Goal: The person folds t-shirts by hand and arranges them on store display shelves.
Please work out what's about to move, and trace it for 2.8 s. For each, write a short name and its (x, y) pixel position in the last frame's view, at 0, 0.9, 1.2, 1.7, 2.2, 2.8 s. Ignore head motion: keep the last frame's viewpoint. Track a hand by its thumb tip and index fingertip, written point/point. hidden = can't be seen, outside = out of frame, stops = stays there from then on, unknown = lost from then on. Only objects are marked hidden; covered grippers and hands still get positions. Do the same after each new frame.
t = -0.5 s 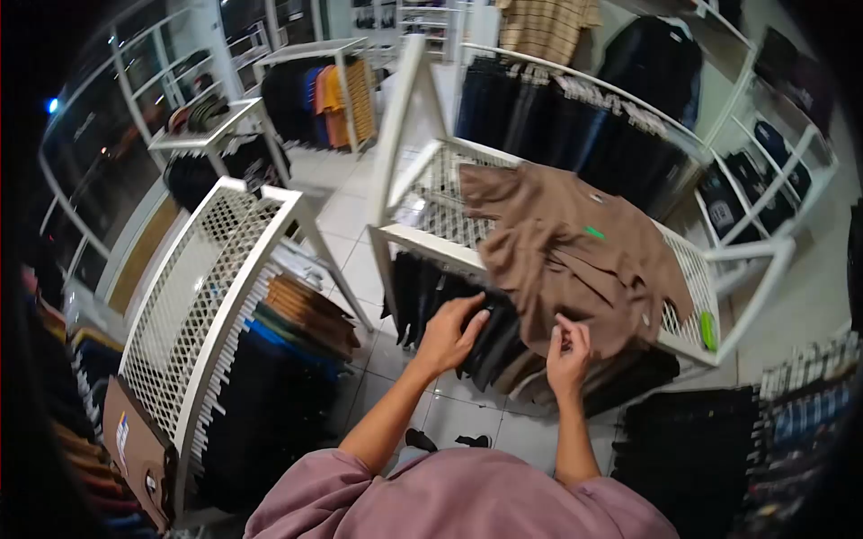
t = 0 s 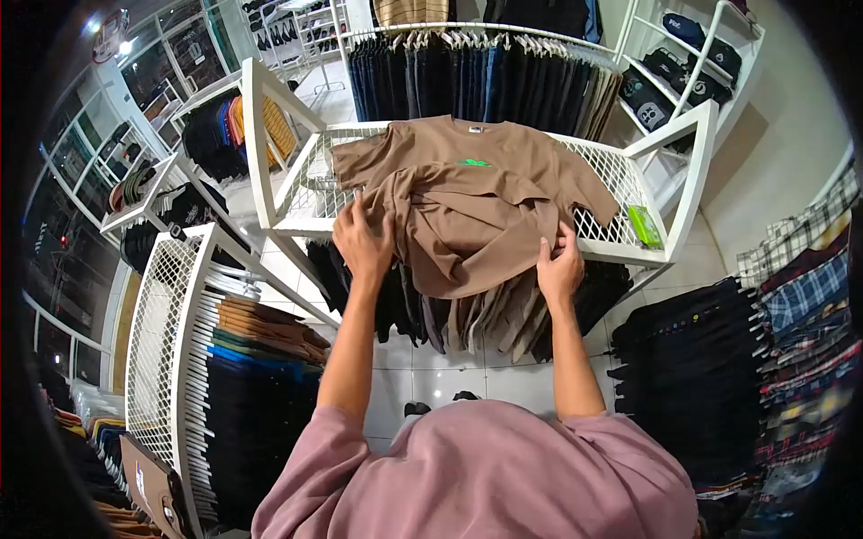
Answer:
brown t-shirt with green graphic: (469, 199) (469, 209) (464, 207) (465, 215) (456, 182) (420, 258)
left hand: (387, 215)/(361, 195) (355, 232)/(351, 236) (373, 197)/(365, 194) (401, 139)/(392, 136) (353, 106)/(353, 104) (227, 187)/(222, 180)
right hand: (543, 239)/(561, 227) (571, 245)/(577, 248) (566, 209)/(573, 205) (528, 148)/(534, 143) (548, 106)/(556, 109) (569, 128)/(569, 121)

